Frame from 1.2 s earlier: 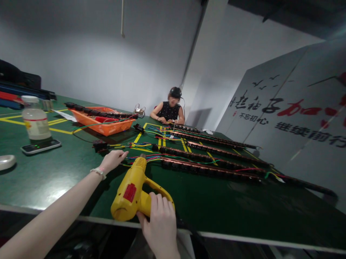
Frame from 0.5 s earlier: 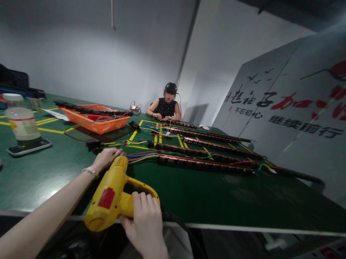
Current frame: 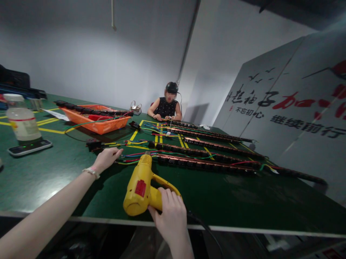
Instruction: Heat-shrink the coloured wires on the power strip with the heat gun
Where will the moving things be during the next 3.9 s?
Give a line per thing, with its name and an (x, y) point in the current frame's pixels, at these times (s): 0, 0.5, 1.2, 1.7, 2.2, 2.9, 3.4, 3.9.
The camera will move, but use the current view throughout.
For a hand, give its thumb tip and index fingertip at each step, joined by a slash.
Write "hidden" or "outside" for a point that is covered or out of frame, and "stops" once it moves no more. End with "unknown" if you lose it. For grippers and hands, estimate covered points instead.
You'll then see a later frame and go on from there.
yellow heat gun: (143, 187) (145, 186) (112, 193) (118, 197) (146, 187) (138, 189) (106, 196) (125, 191)
right hand: (150, 204)/(158, 190) (151, 203)/(159, 189) (117, 215)/(131, 193) (124, 219)/(137, 197) (156, 205)/(161, 190) (144, 209)/(153, 192) (111, 220)/(128, 195) (132, 212)/(143, 193)

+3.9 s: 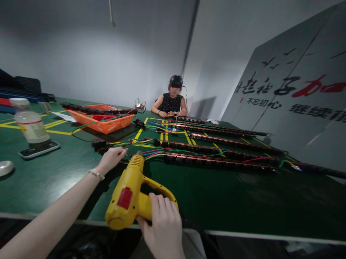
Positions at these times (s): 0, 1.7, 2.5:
yellow heat gun: (131, 193) (118, 205) (162, 204)
left hand: (128, 150)/(121, 158) (128, 153)/(123, 159) (180, 161)/(178, 155)
right hand: (139, 215)/(150, 195) (121, 230)/(139, 204) (176, 226)/(183, 210)

